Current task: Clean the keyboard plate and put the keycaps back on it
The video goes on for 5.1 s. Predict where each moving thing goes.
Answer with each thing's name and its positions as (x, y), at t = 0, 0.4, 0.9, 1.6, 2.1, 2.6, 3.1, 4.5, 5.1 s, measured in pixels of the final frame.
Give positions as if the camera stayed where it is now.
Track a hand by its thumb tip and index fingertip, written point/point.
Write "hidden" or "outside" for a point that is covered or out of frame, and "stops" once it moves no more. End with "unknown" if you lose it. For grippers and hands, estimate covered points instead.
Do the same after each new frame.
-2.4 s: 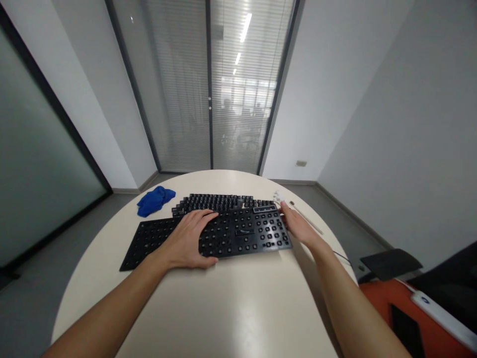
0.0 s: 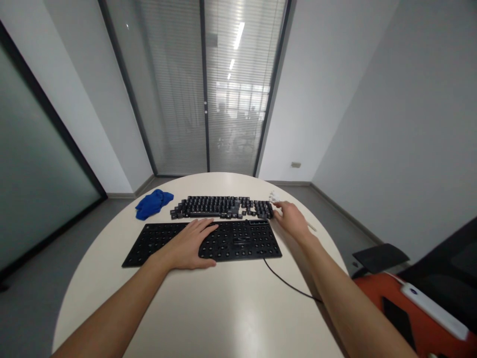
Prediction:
tall black keycap: (271, 214) (272, 213) (275, 215) (275, 221) (276, 244) stops
left hand: (213, 265)/(218, 227) (221, 266)/(231, 232) (219, 259)/(229, 231) (258, 257)/(256, 232) stops
right hand: (276, 211)/(274, 206) (274, 214)/(272, 210) (277, 219)/(274, 213) (276, 224)/(273, 220) (274, 244)/(278, 240) (274, 243)/(277, 242) (271, 243)/(278, 242) (276, 254)/(272, 244) (278, 254)/(267, 244)

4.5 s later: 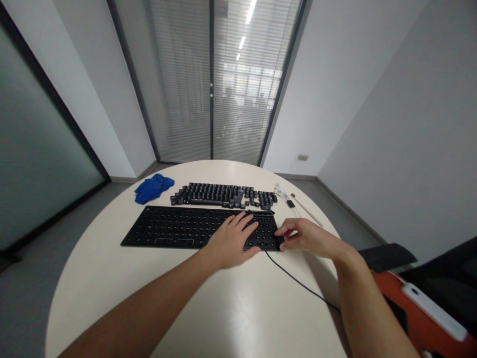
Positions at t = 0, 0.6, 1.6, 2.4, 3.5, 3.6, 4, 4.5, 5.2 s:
small square black keycap: hidden hidden (274, 208) (280, 217) (272, 238) stops
right hand: (281, 247)/(276, 237) (282, 247)/(271, 236) (278, 216)/(272, 210) (280, 219)/(278, 217) (275, 239)/(271, 238) (276, 240)/(271, 239) (273, 241)/(266, 240) (273, 245)/(267, 244) (274, 244)/(271, 242)

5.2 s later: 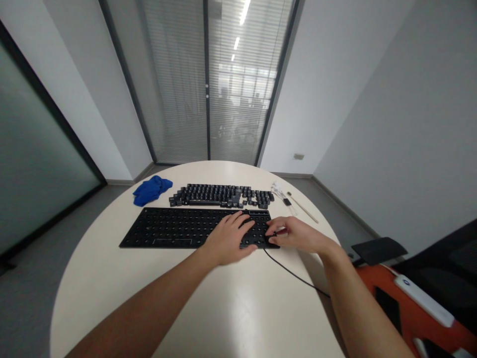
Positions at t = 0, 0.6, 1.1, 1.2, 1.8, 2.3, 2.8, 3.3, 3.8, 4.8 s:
wide black keycap: hidden hidden hidden (263, 206) (264, 207) (264, 210) (258, 235) stops
right hand: (270, 240)/(268, 239) (268, 243)/(268, 241) (271, 241)/(265, 237) (266, 222)/(264, 223) (269, 210)/(266, 207) (267, 213)/(265, 212) (261, 237)/(257, 235) (262, 239)/(258, 238) (263, 242)/(259, 240) (265, 241)/(262, 240)

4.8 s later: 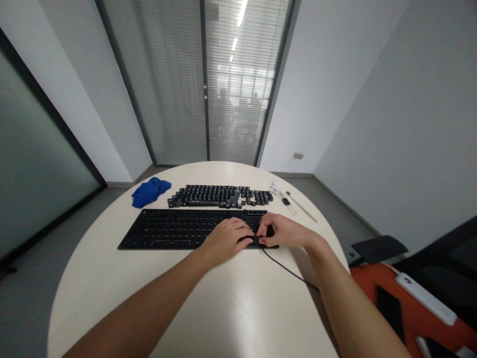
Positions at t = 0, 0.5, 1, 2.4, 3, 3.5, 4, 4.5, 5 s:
black keyboard base with cable: (201, 229) (201, 229) (201, 229) (201, 229) (204, 230) (230, 235) (246, 234) stops
left hand: (253, 241)/(254, 238) (253, 240)/(254, 238) (255, 240)/(254, 238) (254, 244)/(253, 242) (253, 246)/(256, 241) (217, 218)/(214, 217) (169, 206)/(171, 202) (171, 207)/(171, 206) (174, 207)/(174, 205)
right hand: (264, 242)/(260, 240) (263, 242)/(259, 240) (262, 241)/(259, 240) (262, 244)/(260, 245) (261, 248)/(262, 245) (300, 251)/(291, 246) (214, 234)/(212, 222) (215, 256)/(212, 224) (227, 257)/(222, 224)

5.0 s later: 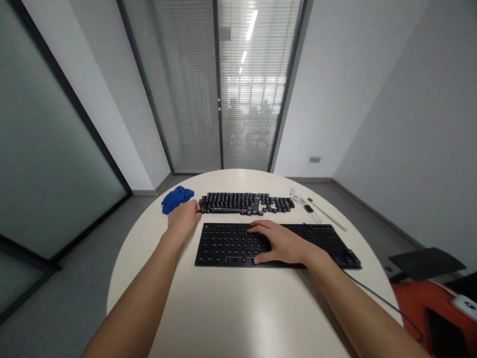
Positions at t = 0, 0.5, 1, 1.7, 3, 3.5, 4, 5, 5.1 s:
black modifier keycap: (198, 210) (235, 232) (235, 237) (219, 246) (202, 248) stops
left hand: (200, 214)/(199, 212) (237, 239)/(234, 232) (232, 239)/(232, 232) (211, 230)/(213, 221) (209, 223)/(209, 221) (209, 223)/(208, 221) (209, 223)/(209, 220) (201, 214)/(203, 211) (201, 214)/(202, 212)
right hand: (255, 265)/(247, 231) (245, 250)/(240, 227) (238, 245)/(233, 242) (221, 248)/(217, 245) (202, 251)/(199, 249) (201, 251)/(201, 251) (202, 251)/(198, 250) (205, 253)/(204, 257) (205, 254)/(203, 256)

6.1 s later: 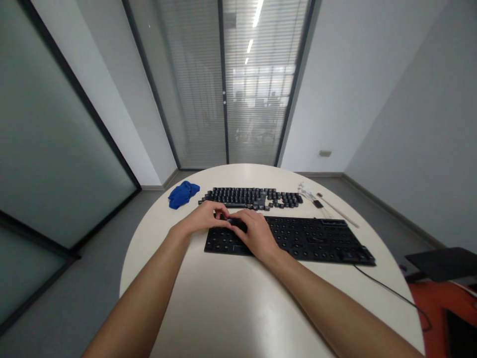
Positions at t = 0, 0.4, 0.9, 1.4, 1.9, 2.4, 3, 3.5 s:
small black keycap: (226, 218) (229, 222) (228, 227) (219, 243) stops
left hand: (232, 226)/(229, 220) (228, 224)/(229, 221) (224, 219)/(225, 220) (221, 223)/(223, 222) stops
right hand: (231, 228)/(229, 218) (232, 227)/(231, 221) (229, 232)/(228, 226) (220, 249)/(219, 241) (218, 249)/(218, 243) (218, 249)/(217, 244) (218, 247)/(216, 244) (221, 244)/(215, 243)

